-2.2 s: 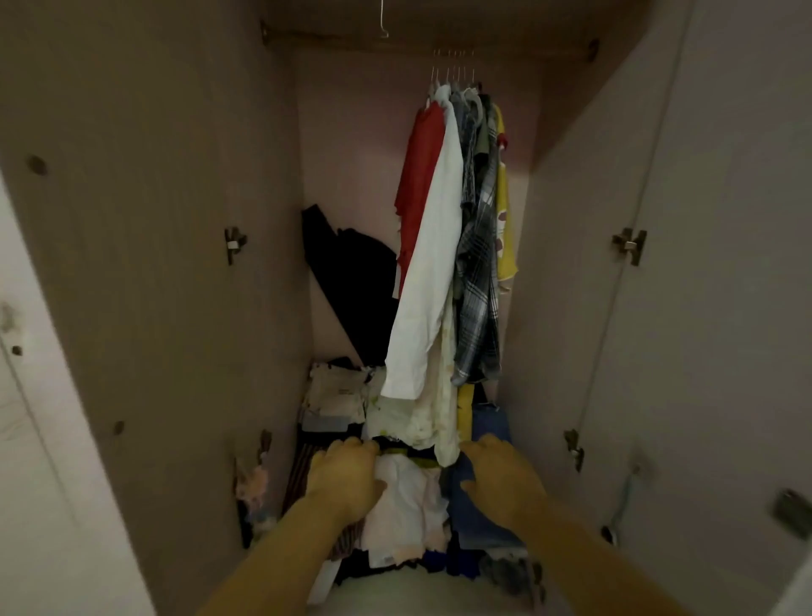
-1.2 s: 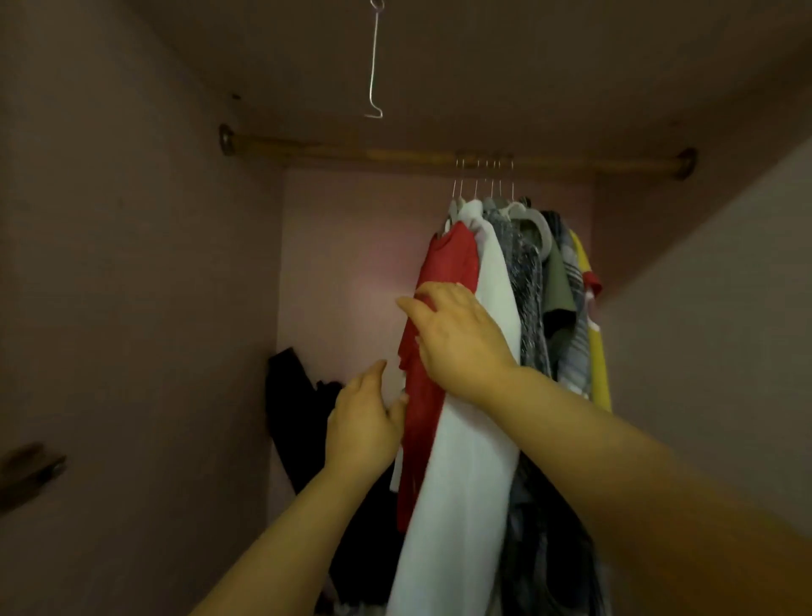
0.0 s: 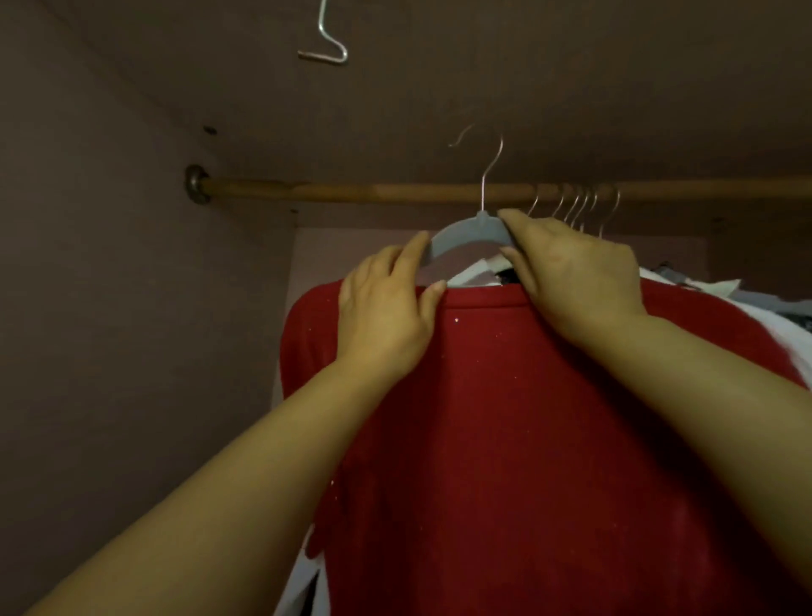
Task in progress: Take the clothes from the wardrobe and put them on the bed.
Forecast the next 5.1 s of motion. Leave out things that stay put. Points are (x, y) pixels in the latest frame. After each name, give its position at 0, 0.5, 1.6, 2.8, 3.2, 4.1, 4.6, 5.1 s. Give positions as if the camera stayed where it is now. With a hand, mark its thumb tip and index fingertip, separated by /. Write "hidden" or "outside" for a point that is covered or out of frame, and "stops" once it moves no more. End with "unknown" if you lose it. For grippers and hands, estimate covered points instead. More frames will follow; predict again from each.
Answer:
red top on gray hanger: (520, 476) outside hidden hidden hidden hidden hidden hidden
left hand: (439, 274)/(417, 221) outside/(105, 553) unknown
right hand: (501, 242)/(498, 197) (222, 585)/(209, 516) unknown

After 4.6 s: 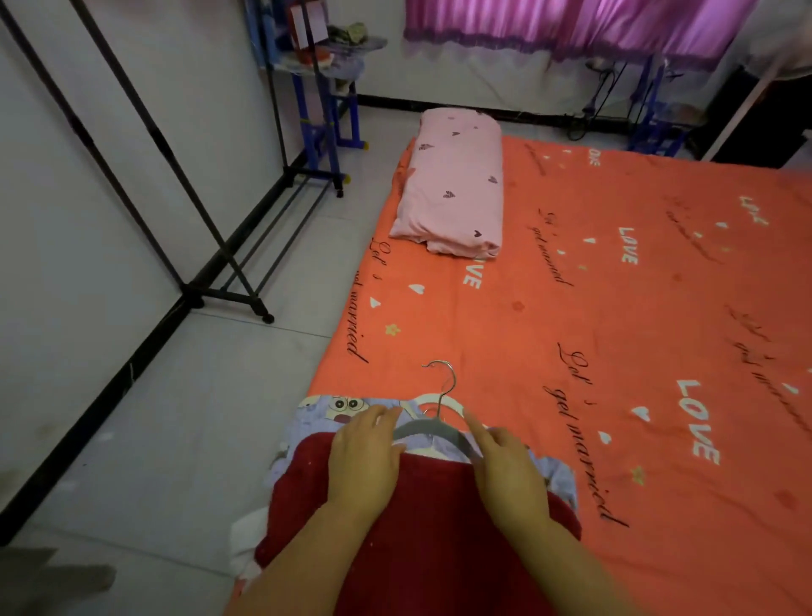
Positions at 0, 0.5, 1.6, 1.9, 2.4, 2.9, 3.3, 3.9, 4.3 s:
red top on gray hanger: (425, 546) (425, 551) (464, 529) stops
left hand: (398, 441)/(398, 404) (401, 455)/(394, 423) unknown
right hand: (481, 451)/(466, 402) (492, 493)/(489, 458) unknown

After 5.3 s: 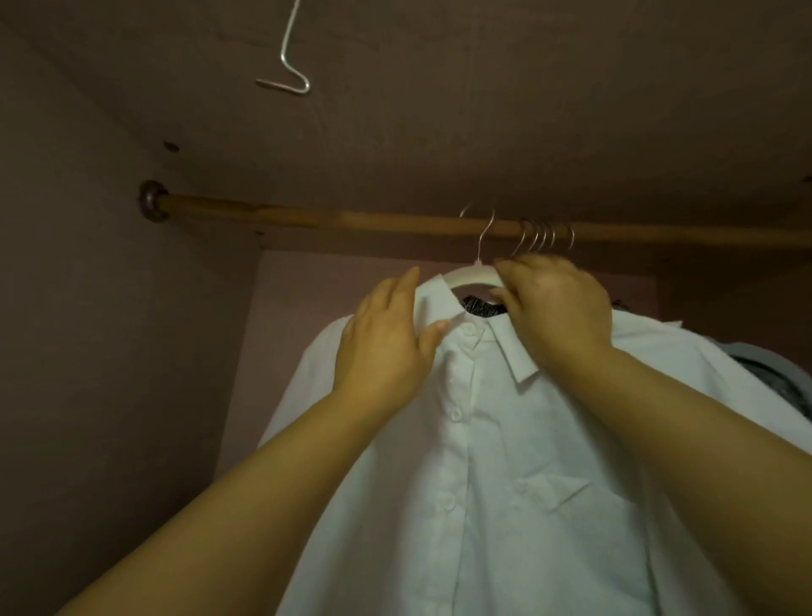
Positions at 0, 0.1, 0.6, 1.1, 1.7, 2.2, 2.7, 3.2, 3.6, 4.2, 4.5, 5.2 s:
white collared shirt on hanger: (488, 489) (477, 492) outside hidden hidden hidden hidden hidden hidden hidden hidden hidden
left hand: (446, 310)/(412, 257) (435, 298)/(402, 246) (230, 498)/(219, 419) unknown
right hand: (494, 284)/(497, 263) (478, 271)/(477, 246) (305, 449)/(299, 415) unknown

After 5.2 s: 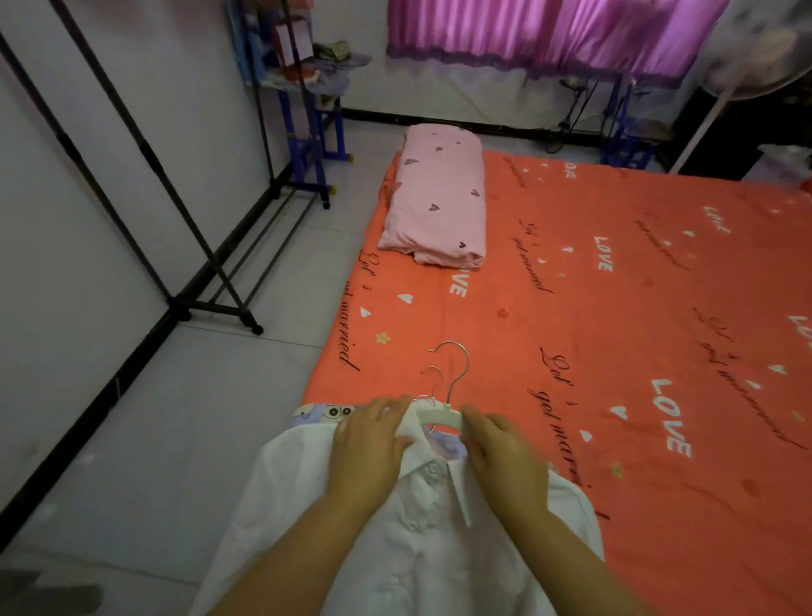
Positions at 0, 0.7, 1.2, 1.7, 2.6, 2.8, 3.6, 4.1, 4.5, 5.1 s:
white collared shirt on hanger: (425, 546) (428, 567) outside stops
left hand: (410, 428)/(407, 382) (432, 472)/(425, 432) outside/(572, 588) unknown
right hand: (469, 435)/(460, 401) (498, 496)/(502, 462) outside unknown

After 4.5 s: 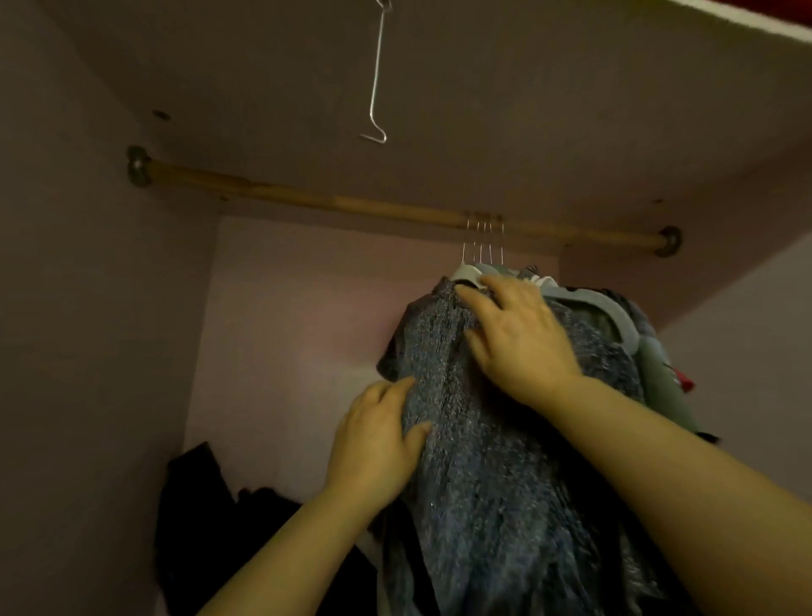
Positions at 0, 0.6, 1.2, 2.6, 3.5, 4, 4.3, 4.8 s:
dark gray speckled top on hanger: (495, 451) (473, 412) (412, 476) hidden hidden hidden hidden hidden
left hand: (430, 414)/(412, 362) (443, 310)/(427, 264) (363, 366)/(344, 296) unknown
right hand: (469, 327)/(461, 281) (476, 276)/(480, 262) (411, 323)/(400, 294) unknown

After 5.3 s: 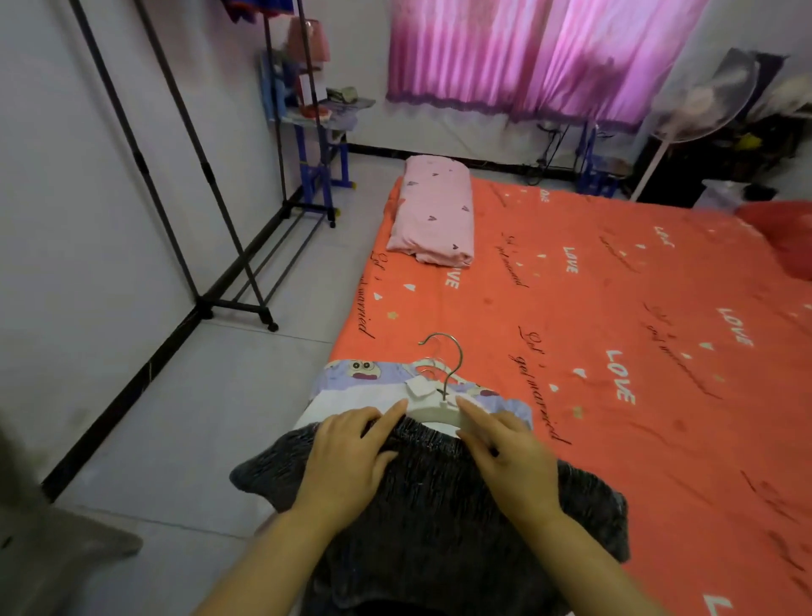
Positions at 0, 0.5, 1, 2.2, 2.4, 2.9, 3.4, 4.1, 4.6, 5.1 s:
dark gray speckled top on hanger: (431, 533) (440, 459) (462, 455) hidden hidden hidden hidden hidden hidden hidden
left hand: (388, 470)/(398, 410) (413, 417)/(408, 377) (446, 397)/(445, 360) unknown
right hand: (459, 438)/(460, 403) (463, 398)/(470, 374) (497, 414)/(505, 389) unknown

